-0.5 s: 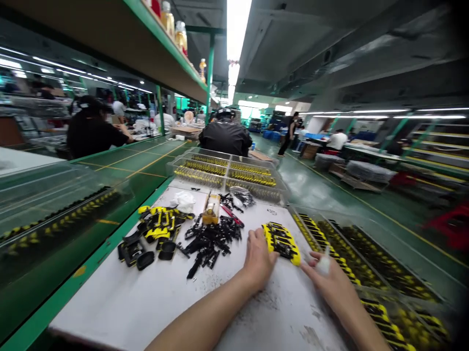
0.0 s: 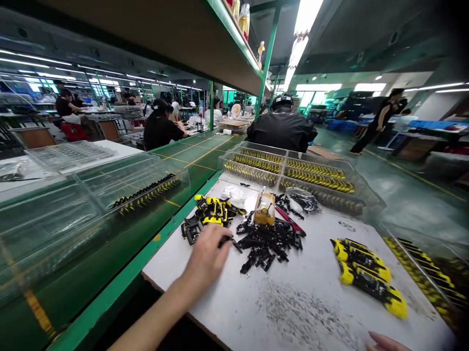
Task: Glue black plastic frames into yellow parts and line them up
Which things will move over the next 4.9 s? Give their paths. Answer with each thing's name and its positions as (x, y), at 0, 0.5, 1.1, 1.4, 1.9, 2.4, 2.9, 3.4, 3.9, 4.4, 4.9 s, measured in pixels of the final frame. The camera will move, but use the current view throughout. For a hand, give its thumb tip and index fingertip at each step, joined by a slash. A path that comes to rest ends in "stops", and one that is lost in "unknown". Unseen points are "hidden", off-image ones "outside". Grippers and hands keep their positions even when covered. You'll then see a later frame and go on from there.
small white glue bottle: hidden hidden (292, 253) (298, 255) (308, 263) (321, 277) outside outside (343, 350) (315, 349) (310, 339)
yellow and black plastic part: hidden (192, 233) (221, 277) (224, 280) (240, 272) (265, 276) (282, 313) (281, 309) (284, 306) (280, 306) (277, 294)
narrow black plastic frame: hidden hidden hidden (278, 251) (289, 260) (284, 270) (305, 305) (305, 311) (298, 312) (282, 311) (278, 302)
left hand: (231, 243)/(235, 236) (201, 239)/(204, 229) (213, 257)/(215, 277) (217, 254)/(215, 282) (252, 264)/(242, 258) (282, 276)/(268, 266) (303, 313)/(297, 301) (284, 296)/(283, 289) (281, 291)/(273, 284) (278, 279)/(280, 285) (272, 279)/(275, 277)

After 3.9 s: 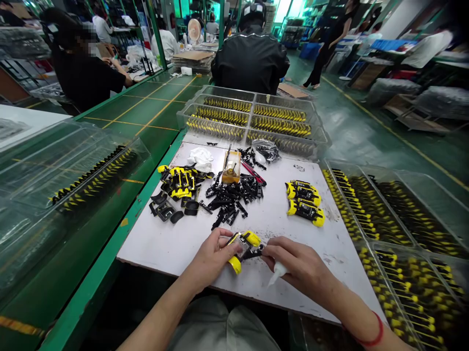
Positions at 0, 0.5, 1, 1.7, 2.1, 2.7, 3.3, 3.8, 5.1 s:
small white glue bottle: (279, 269) (263, 270) (261, 263) (257, 251) (257, 248) (256, 246) (259, 249) (262, 249) (277, 238)
yellow and black plastic part: (243, 251) (241, 250) (239, 241) (234, 240) (235, 239) (236, 234) (240, 236) (241, 238) (250, 236)
narrow black plastic frame: (253, 253) (242, 253) (240, 247) (236, 245) (238, 242) (241, 238) (245, 240) (244, 243) (250, 242)
left hand: (241, 242)/(236, 235) (239, 234)/(241, 235) (234, 234)/(238, 229) (236, 233)/(238, 231) (237, 232)/(242, 232) (241, 232)/(243, 229) (245, 236)/(245, 230) (247, 241)/(243, 229) (246, 236)/(241, 225)
right hand: (273, 256)/(264, 257) (259, 257)/(254, 257) (256, 254)/(252, 256) (253, 252)/(249, 248) (253, 249)/(251, 245) (252, 245)/(251, 244) (254, 247)/(254, 246) (252, 249)/(253, 249) (259, 243)/(260, 240)

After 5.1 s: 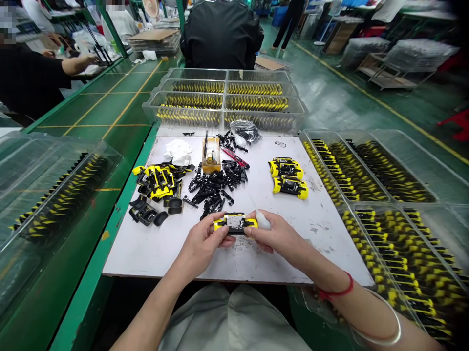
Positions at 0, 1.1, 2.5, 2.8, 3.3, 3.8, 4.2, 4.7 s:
small white glue bottle: (262, 220) (257, 223) (256, 221) (259, 225) (259, 210) (243, 209) (232, 205) (231, 201)
yellow and black plastic part: (236, 223) (233, 225) (235, 222) (237, 222) (241, 226) (235, 231) (230, 231) (225, 229)
left hand: (230, 225)/(226, 214) (228, 227)/(227, 215) (224, 227)/(231, 216) (232, 233)/(240, 220) (232, 231)/(241, 222) (229, 236)/(228, 218) (225, 245)/(217, 212) (221, 243)/(217, 220)
right hand: (245, 229)/(246, 225) (242, 232)/(245, 230) (241, 224)/(243, 226) (248, 212)/(243, 227) (245, 211)/(251, 219) (234, 211)/(239, 217) (226, 211)/(230, 214) (223, 206)/(227, 202)

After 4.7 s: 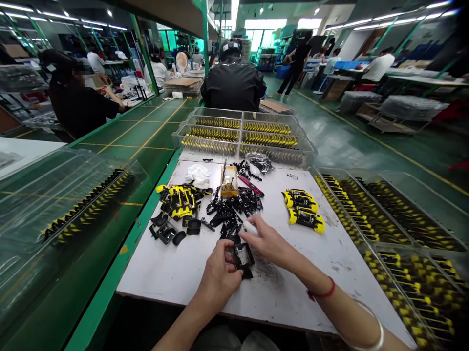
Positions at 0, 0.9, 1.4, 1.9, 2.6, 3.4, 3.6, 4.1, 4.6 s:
small white glue bottle: (250, 228) (266, 244) (265, 243) (268, 242) (280, 251) (277, 262) (277, 262) (272, 197) (245, 177)
right hand: (243, 232)/(246, 229) (258, 239)/(258, 236) (254, 239)/(254, 235) (258, 238)/(258, 235) (269, 247)/(270, 242) (266, 256)/(266, 254) (266, 258)/(267, 254) (259, 198)/(269, 194) (233, 178)/(235, 176)

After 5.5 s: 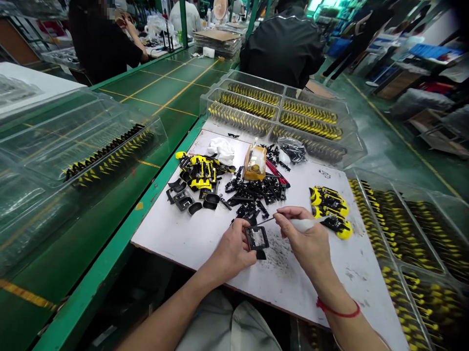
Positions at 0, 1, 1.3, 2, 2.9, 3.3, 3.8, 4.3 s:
small white glue bottle: (303, 225) (320, 245) (310, 213) (290, 154) (307, 232) (342, 267) (350, 289) (356, 285)
yellow and black plastic part: (256, 239) (257, 238) (257, 239) (258, 239) (275, 234) (302, 244) (323, 264) (336, 267)
narrow black plastic frame: hidden hidden hidden hidden (275, 236) (301, 250) (321, 269) (334, 270)
thin metal pick tool: (270, 219) (281, 236) (274, 208) (263, 160) (252, 152) stops
left hand: (256, 254)/(251, 228) (257, 253)/(251, 228) (257, 254)/(251, 228) (254, 252)/(251, 229) (254, 243)/(273, 218) (275, 249)/(267, 227) (295, 262)/(293, 249) (304, 261)/(307, 252)
right hand: (276, 214)/(279, 212) (289, 230)/(292, 229) unknown

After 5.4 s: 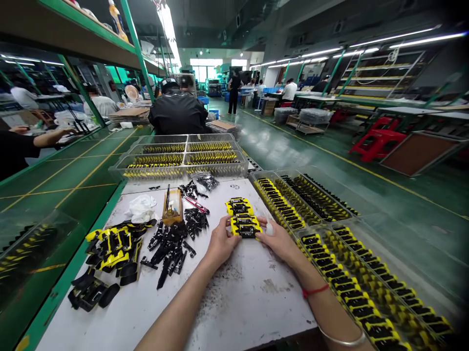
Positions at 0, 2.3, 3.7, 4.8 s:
small white glue bottle: (269, 228) hidden (186, 283) (210, 274)
yellow and black plastic part: (247, 230) (233, 226) stops
narrow black plastic frame: (247, 234) (234, 229) stops
yellow and black plastic part: (115, 260) (102, 266) (92, 272) (184, 282)
left hand: (239, 237)/(235, 217) (116, 270)/(122, 266) (82, 298)/(86, 289) (163, 310)/(165, 292)

